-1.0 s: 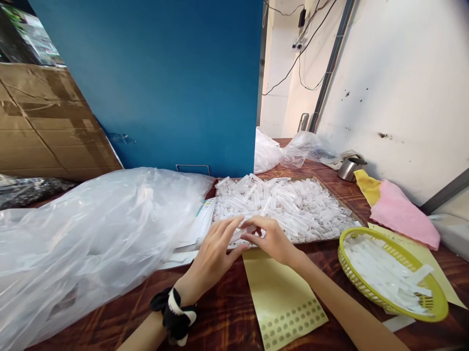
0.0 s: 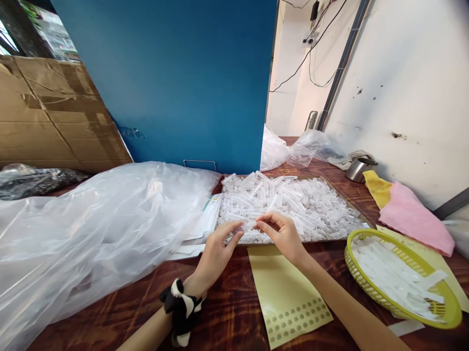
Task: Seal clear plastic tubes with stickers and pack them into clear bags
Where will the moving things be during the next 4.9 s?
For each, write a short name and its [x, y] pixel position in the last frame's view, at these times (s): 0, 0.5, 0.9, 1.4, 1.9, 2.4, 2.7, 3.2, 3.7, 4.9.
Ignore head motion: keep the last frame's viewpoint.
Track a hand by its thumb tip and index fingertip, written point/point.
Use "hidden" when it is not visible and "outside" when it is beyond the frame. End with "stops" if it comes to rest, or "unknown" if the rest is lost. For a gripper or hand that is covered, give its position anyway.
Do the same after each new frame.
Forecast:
clear plastic tube: [248, 227] [250, 233] [250, 234] [249, 235] [248, 228] [248, 234] [247, 235] [243, 246] [243, 239] [271, 276]
left hand: [242, 231]/[245, 225] [242, 240]/[247, 232] [244, 240]/[248, 232] [247, 240]/[249, 231] [243, 235]/[245, 226] [244, 239]/[249, 231] [243, 242]/[250, 234] [244, 248]/[251, 246] [237, 238]/[241, 235] [272, 287]/[273, 278]
right hand: [258, 222]/[256, 224] [259, 233]/[260, 245] [258, 231]/[257, 241] [308, 208]/[317, 216] [256, 223]/[259, 223] [251, 235]/[253, 233] [251, 236]/[251, 240] [248, 250]/[252, 252] [246, 240]/[260, 252] [295, 314]/[291, 320]

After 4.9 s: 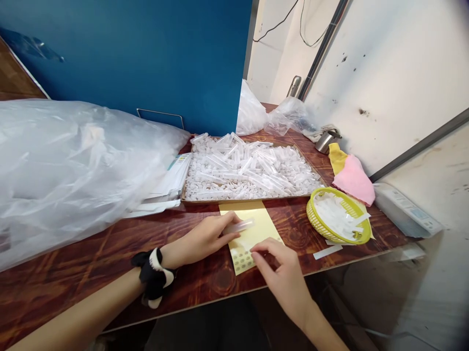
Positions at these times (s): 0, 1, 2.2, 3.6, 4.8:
clear plastic tube: [239, 226] [240, 227] [236, 226] [247, 222] [230, 262]
left hand: [239, 234]/[241, 228] [240, 233]/[242, 229] [231, 229]/[237, 227] [234, 207]/[239, 198] [225, 249]/[236, 249]
right hand: [257, 250]/[252, 254] [243, 256]/[237, 265] [259, 226]/[259, 232] [260, 224]/[260, 230] [228, 269]/[232, 259]

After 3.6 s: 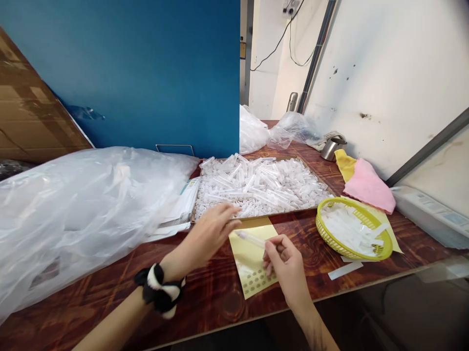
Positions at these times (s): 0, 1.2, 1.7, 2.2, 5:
clear plastic tube: hidden [214, 281] [254, 257] [251, 263] hidden
clear plastic tube: [253, 240] [236, 283] [259, 254] [257, 258] hidden
clear packaging bag with printed card: [183, 202] [183, 202] [183, 202] [186, 230] hidden
left hand: [239, 225]/[245, 215] [228, 269]/[242, 269] [161, 237]/[173, 235] [189, 276]/[201, 267] unknown
right hand: [265, 242]/[267, 248] [235, 291]/[237, 279] [268, 249]/[271, 258] [263, 258]/[264, 264] unknown

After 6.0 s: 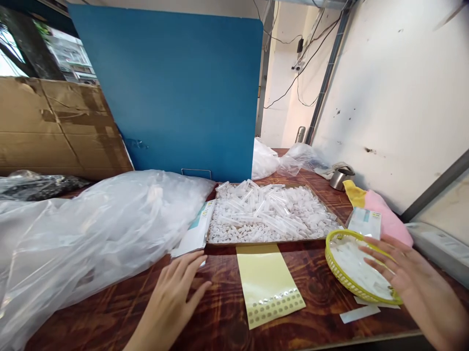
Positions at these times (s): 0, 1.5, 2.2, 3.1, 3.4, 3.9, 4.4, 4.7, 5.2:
clear plastic tube: hidden [235, 228] [239, 241] [237, 241] [235, 239] [238, 238] [240, 244] [239, 246] [237, 251]
left hand: [208, 277]/[211, 257] [227, 238]/[234, 227] [230, 248]/[237, 240] [234, 247]/[237, 239] [232, 245]/[237, 236] [233, 243]/[238, 236] [232, 250]/[240, 239] [232, 253]/[241, 241] [234, 255]/[239, 254]

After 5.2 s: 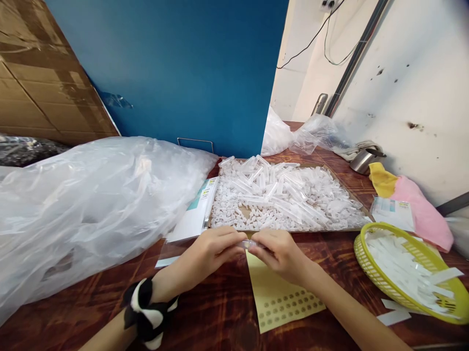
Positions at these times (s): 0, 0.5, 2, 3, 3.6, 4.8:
clear plastic tube: [247, 244] [247, 199] hidden hidden hidden hidden
clear plastic tube: hidden hidden [258, 218] [250, 219] [248, 217] [261, 225]
left hand: [243, 249]/[249, 246] [240, 211]/[244, 201] [248, 223]/[254, 217] [248, 223]/[251, 217] [247, 221]/[250, 215] [254, 227]/[253, 238]
right hand: [250, 250]/[257, 255] [288, 200]/[289, 208] [271, 218]/[269, 222] [310, 199]/[309, 203] [292, 197]/[291, 196] [273, 224]/[269, 217]

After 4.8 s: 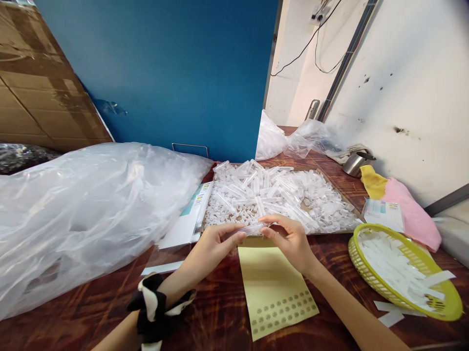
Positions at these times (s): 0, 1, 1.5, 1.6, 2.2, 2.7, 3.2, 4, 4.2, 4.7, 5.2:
clear plastic tube: [253, 229] [252, 235] [256, 241] [254, 235] [249, 242] [254, 247] [233, 223] [264, 253] stops
left hand: [246, 231]/[245, 243] [244, 237]/[251, 230] [243, 247]/[256, 238] [242, 241]/[252, 232] [243, 248]/[252, 239] [235, 249]/[250, 243] [234, 226]/[231, 223] [258, 258]/[264, 250] [259, 261]/[265, 254] stops
right hand: [265, 227]/[261, 221] [260, 231]/[258, 239] [257, 231]/[258, 255] [255, 240]/[251, 235] [254, 243]/[258, 255] [257, 238]/[262, 262] [282, 213]/[281, 215] [268, 308]/[261, 319] [267, 308]/[261, 319] [267, 320]/[256, 313] [266, 308]/[264, 321]

